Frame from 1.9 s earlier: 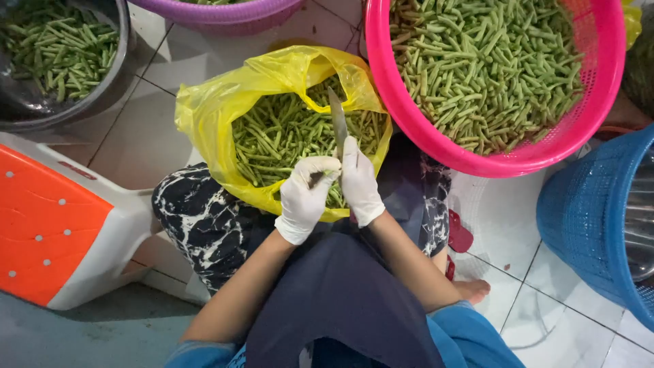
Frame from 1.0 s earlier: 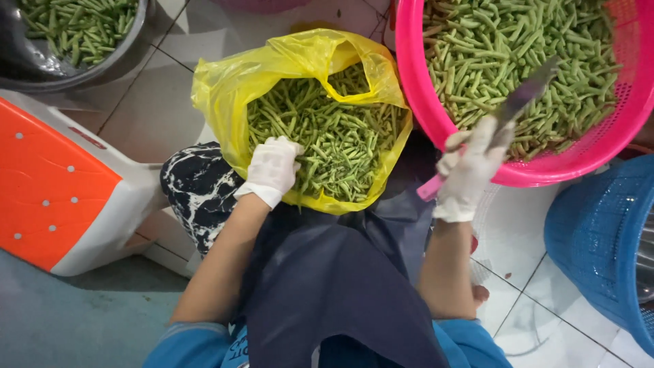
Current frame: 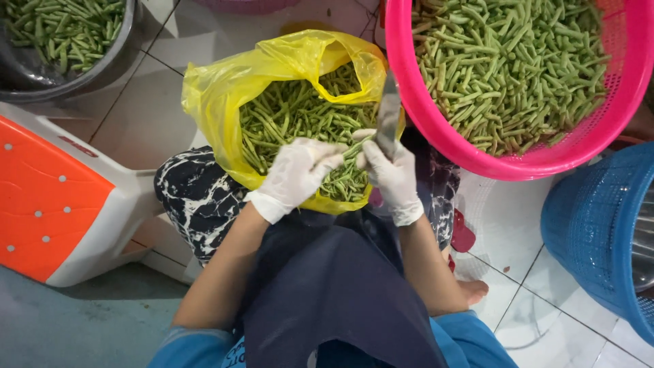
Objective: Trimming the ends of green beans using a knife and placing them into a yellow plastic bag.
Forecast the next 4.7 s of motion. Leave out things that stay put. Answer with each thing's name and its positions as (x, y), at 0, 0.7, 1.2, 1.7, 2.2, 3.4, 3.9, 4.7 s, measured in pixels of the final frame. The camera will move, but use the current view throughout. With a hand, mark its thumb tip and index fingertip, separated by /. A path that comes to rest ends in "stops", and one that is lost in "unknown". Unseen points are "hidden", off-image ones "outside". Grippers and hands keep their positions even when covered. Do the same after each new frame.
knife with pink handle: (385, 141) (354, 135) (361, 134) (351, 134) (357, 134) (470, 114) (437, 128) (333, 154)
green bean: (350, 151) (339, 152) (303, 130) (308, 141) (322, 151) hidden hidden hidden
green bean: hidden hidden hidden hidden hidden hidden (279, 123) (298, 141)
left hand: (343, 153)/(345, 152) (332, 160)/(336, 154) (298, 120)/(305, 119) (302, 137)/(303, 137) (322, 143)/(317, 122) (305, 152)/(304, 137) (275, 131)/(280, 127) (284, 121)/(282, 111)
right hand: (362, 139)/(354, 132) (361, 145)/(353, 140) (368, 138)/(361, 123) (362, 136)/(339, 129) (350, 142)/(359, 120) (464, 92)/(471, 81) (424, 122)/(424, 116) (307, 170)/(316, 164)

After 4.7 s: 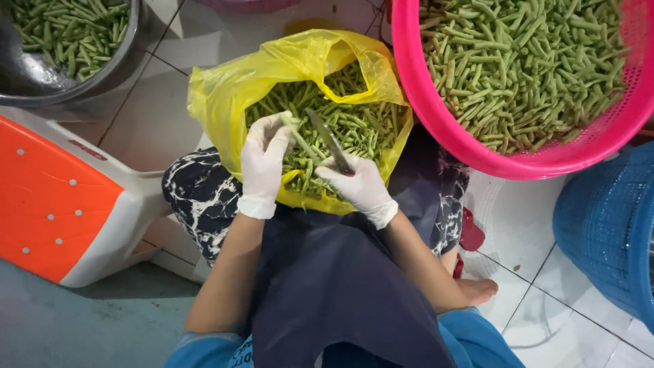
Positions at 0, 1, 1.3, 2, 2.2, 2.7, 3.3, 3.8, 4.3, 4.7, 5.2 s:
knife with pink handle: (339, 156) (355, 137) (362, 148) (374, 161) (401, 150) (404, 142) hidden hidden (493, 103) (371, 154) (395, 125)
green bean: (304, 145) (340, 159) (343, 158) (319, 152) (338, 157) (357, 161) (362, 160) (347, 165) hidden hidden hidden
left hand: (289, 125)/(287, 114) (334, 168)/(339, 164) (341, 178)/(336, 166) (328, 146)/(335, 142) (269, 130)/(262, 118) (337, 169)/(339, 167) (345, 166)/(345, 165) (346, 170)/(352, 173) (312, 128)/(294, 90) (315, 170)/(302, 168) (306, 157)/(295, 156)
right hand: (313, 173)/(322, 167) (363, 138)/(343, 141) (329, 162)/(338, 152) (352, 150)/(347, 159) (376, 141)/(373, 148) (379, 136)/(378, 141) (382, 147)/(372, 147) (351, 173)/(348, 141) (469, 101)/(511, 77) (363, 164)/(367, 150) (371, 130)/(378, 113)

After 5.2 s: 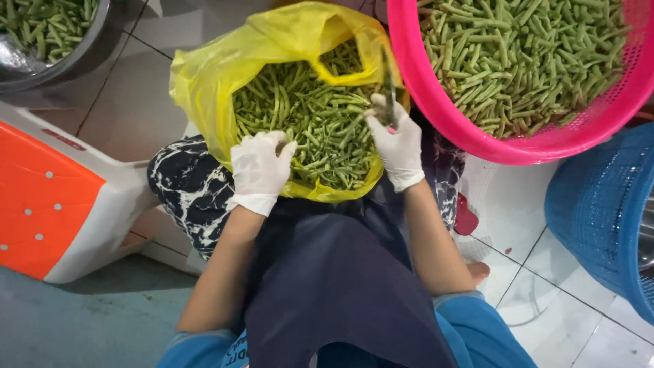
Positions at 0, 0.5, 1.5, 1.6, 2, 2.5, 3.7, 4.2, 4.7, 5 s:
knife with pink handle: (390, 110) (383, 125) (382, 135) (377, 137) (384, 135) (349, 137) (360, 141) (510, 115) (416, 129) (384, 132)
green bean: hidden (277, 102) (331, 155) (348, 138) (351, 143) (342, 150) (324, 146) hidden hidden hidden
left hand: (298, 146)/(286, 145) (283, 125)/(290, 109) (318, 143)/(314, 138) (343, 151)/(338, 141) (342, 162)/(329, 138) (328, 163)/(328, 156) (333, 144)/(324, 131) (291, 126)/(284, 124) (286, 114)/(277, 109) (285, 112)/(283, 112)
right hand: (366, 116)/(372, 98) (365, 135)/(367, 126) (350, 131)/(356, 127) (351, 133)/(356, 130) (356, 134)/(359, 133) (361, 144)/(344, 134) (351, 138)/(344, 145) (499, 100)/(498, 95) (400, 118)/(397, 112) (364, 129)/(363, 122)

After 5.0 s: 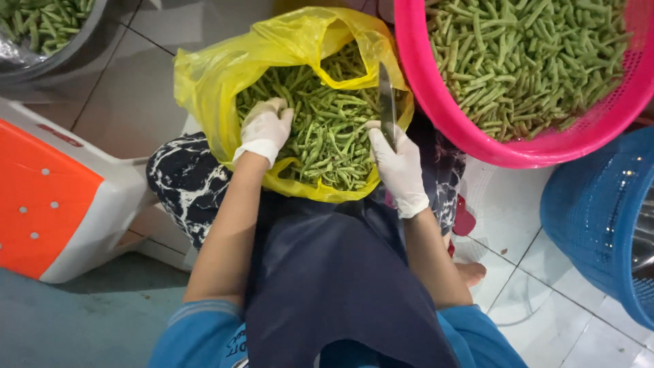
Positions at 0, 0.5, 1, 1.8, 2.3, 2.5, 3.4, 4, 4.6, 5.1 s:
knife with pink handle: (389, 133) (370, 140) (368, 136) (348, 137) (400, 141) (354, 136) (463, 125) (406, 128) (356, 135) (374, 157)
green bean: hidden (274, 92) (340, 136) (341, 150) (277, 124) (314, 132) hidden hidden hidden hidden
green bean: hidden hidden hidden hidden hidden hidden hidden (287, 82) (343, 150) (318, 136)
left hand: (288, 111)/(286, 110) (285, 114)/(279, 112) (339, 158)/(334, 141) (331, 159)/(334, 151) (269, 117)/(270, 103) (311, 131)/(305, 126) (300, 105)/(299, 97) (294, 93)/(286, 88) (336, 163)/(336, 153) (319, 138)/(316, 128)
right hand: (369, 130)/(368, 122) (351, 142)/(350, 135) (341, 139)/(345, 143) (354, 144)/(348, 134) (412, 126)/(383, 129) (370, 140)/(351, 121) (440, 110)/(414, 140) (405, 126)/(389, 111) (360, 147)/(349, 144) (391, 138)/(352, 164)

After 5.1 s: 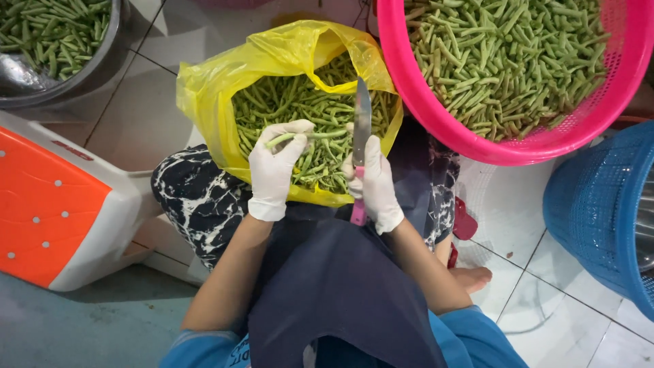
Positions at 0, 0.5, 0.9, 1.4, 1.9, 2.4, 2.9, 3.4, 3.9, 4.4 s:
knife with pink handle: (360, 153) (351, 144) (343, 137) (373, 134) (352, 146) (504, 94) (509, 33) (506, 24) (503, 16) (438, 59)
green bean: (307, 136) (307, 146) (311, 152) (338, 155) (335, 174) hidden hidden hidden hidden hidden
left hand: (307, 137)/(304, 128) (305, 140)/(307, 136) (315, 145)/(310, 121) (331, 168)/(333, 171) (337, 180)/(333, 154) (304, 165)/(276, 121) (280, 156)/(266, 123) (273, 161)/(261, 130) (268, 163)/(256, 133) (243, 150)/(232, 125)
right hand: (373, 134)/(340, 161) (364, 143)/(337, 140) (341, 139)/(347, 120) (360, 133)/(368, 119) (343, 156)/(343, 155) (498, 81)/(529, 74) (487, 56)/(489, 48) (474, 35)/(478, 37) (492, 26)/(493, 32) (413, 79)/(415, 83)

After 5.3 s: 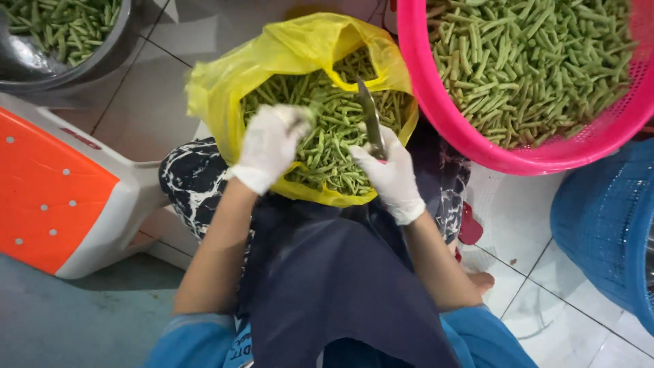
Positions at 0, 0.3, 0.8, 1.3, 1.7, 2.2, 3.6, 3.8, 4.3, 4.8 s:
knife with pink handle: (376, 139) (366, 134) (386, 127) (338, 140) (359, 153) (342, 140) (480, 139) (470, 137) (400, 147) (381, 150)
green bean: (311, 110) (334, 149) (328, 141) (333, 155) (308, 148) (322, 153) hidden hidden hidden hidden
left hand: (310, 126)/(306, 118) (333, 168)/(330, 148) (325, 153)/(322, 144) (329, 162)/(332, 152) (316, 140)/(319, 127) (337, 148)/(328, 139) (290, 87)/(274, 78) (295, 85)/(282, 77) (333, 146)/(341, 117) (350, 159)/(346, 119)
right hand: (350, 147)/(362, 130) (340, 132)/(342, 137) (371, 133)/(370, 111) (344, 147)/(339, 143) (366, 135)/(344, 151) (351, 149)/(349, 132) (466, 130)/(466, 124) (453, 133)/(451, 120) (386, 143)/(388, 126) (361, 153)/(367, 139)

